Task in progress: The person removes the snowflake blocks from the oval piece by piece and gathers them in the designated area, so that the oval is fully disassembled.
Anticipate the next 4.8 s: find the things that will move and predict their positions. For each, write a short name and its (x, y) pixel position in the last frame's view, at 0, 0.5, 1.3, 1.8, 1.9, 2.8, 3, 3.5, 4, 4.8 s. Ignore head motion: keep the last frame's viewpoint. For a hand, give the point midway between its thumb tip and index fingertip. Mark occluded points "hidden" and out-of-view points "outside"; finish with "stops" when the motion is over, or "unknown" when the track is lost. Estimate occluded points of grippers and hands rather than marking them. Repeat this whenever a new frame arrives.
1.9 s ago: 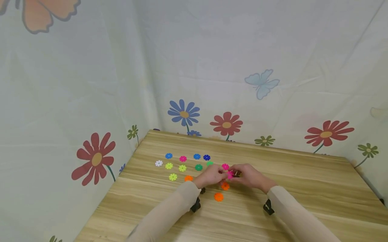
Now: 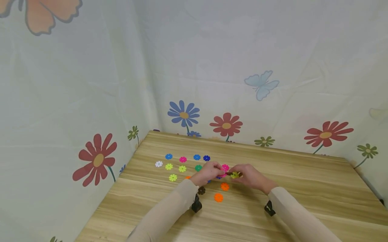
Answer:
pink snowflake block: (224, 174) (222, 173) (221, 172) (225, 177) (227, 179) (236, 197) (237, 198) (239, 200) (241, 201) (242, 201)
brown snowflake block: (229, 173) (228, 173) (231, 173) (235, 174) stops
joined yellow and brown snowflake blocks: (235, 175) (235, 175) (239, 175) (243, 175) stops
left hand: (220, 170) (219, 170) (218, 169) (221, 174) (223, 177) (231, 195) (233, 196) (235, 198) (236, 199) (234, 193)
right hand: (225, 176) (224, 176) (229, 176) (233, 176) stops

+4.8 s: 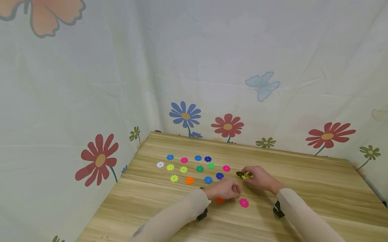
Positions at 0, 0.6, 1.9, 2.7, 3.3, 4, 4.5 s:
brown snowflake block: (239, 173) (239, 175) (232, 175) (230, 174) stops
joined yellow and brown snowflake blocks: (246, 175) (246, 177) (239, 176) (238, 175) (236, 175) (236, 175) (241, 175)
left hand: (235, 194) (225, 179) (225, 174) stops
right hand: (237, 176) (236, 177) (230, 178) (231, 176) (229, 175) (229, 175) (234, 175)

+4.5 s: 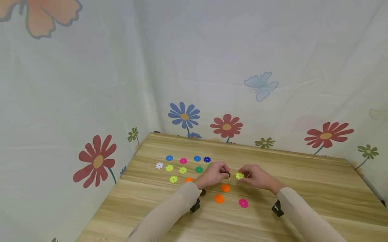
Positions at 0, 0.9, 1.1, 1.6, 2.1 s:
joined yellow and brown snowflake blocks: (241, 175) (247, 177) (247, 178) (247, 179) (250, 177)
right hand: (233, 176) (240, 177) stops

